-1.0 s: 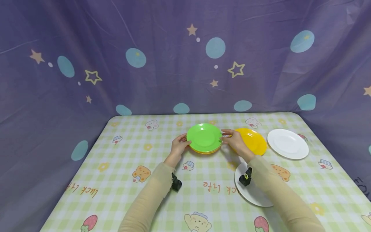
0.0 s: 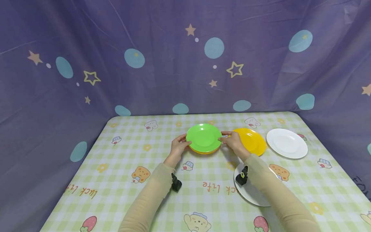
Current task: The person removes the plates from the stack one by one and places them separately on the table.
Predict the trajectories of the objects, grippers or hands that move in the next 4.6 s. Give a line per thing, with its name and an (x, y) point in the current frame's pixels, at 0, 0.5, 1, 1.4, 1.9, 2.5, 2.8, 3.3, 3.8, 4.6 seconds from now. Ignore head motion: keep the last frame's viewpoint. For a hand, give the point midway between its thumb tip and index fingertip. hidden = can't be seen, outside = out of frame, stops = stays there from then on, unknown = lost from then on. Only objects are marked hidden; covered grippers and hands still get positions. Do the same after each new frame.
green plate: (204, 137) (205, 137) (206, 137) (207, 137) (209, 137) (213, 136) (215, 136) (219, 138) (224, 140) (236, 144)
right hand: (216, 136) (217, 136) (218, 135) (219, 135) (222, 134) (226, 133) (228, 134) (233, 135) (238, 137) (250, 140)

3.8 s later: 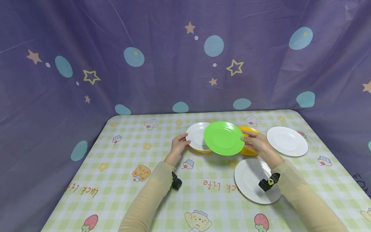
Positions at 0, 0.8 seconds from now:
green plate: (224, 138) (236, 143)
right hand: (238, 135) (250, 139)

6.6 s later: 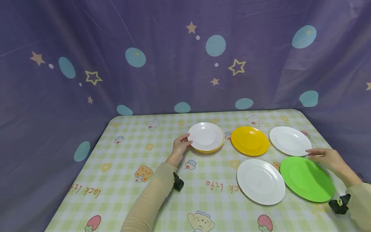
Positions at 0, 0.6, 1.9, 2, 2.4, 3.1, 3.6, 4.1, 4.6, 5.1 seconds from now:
white plate: (205, 136) (205, 136) (205, 137) (205, 137) (203, 136) (199, 136) (193, 134) (182, 132) (170, 134) (166, 137)
left hand: (187, 138) (185, 137) (185, 139) (184, 138) (184, 138) (179, 136) (173, 133) (161, 133) (149, 136) (145, 138)
right hand: (301, 154) (261, 143) (220, 135) (219, 135) (217, 136) stops

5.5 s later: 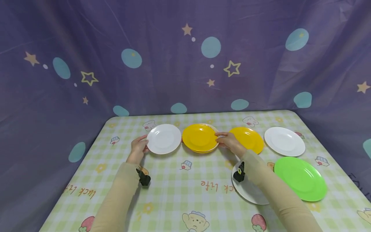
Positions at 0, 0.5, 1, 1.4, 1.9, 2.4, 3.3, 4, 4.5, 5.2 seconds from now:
left hand: (143, 139) (148, 138) (147, 139) (146, 139) (145, 140) (145, 139) (158, 132) (171, 133) (176, 135) (180, 136)

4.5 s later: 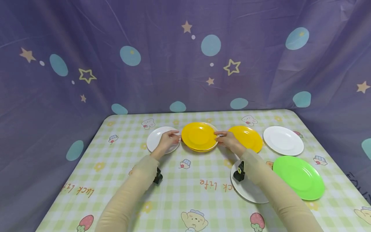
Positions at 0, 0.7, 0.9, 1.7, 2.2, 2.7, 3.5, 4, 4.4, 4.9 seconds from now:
yellow plate: (199, 136) (199, 136) (199, 136) (197, 136) (196, 137) (193, 136) (184, 137) (176, 136) (167, 137) (158, 137)
left hand: (175, 134) (180, 135) (180, 135) (179, 135) (176, 135) (173, 135) (164, 135) (155, 136) (146, 137) (137, 139)

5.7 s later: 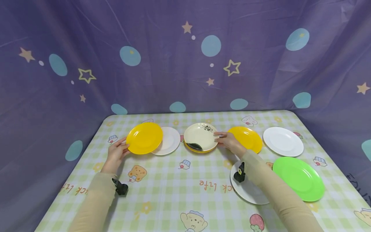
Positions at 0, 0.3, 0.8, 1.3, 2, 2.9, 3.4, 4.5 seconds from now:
yellow plate: (144, 138) (139, 139) (132, 141) (128, 142) (127, 144) stops
left hand: (123, 141) (118, 143) (110, 145) (106, 147) (105, 148) (106, 150) (106, 150) (130, 138)

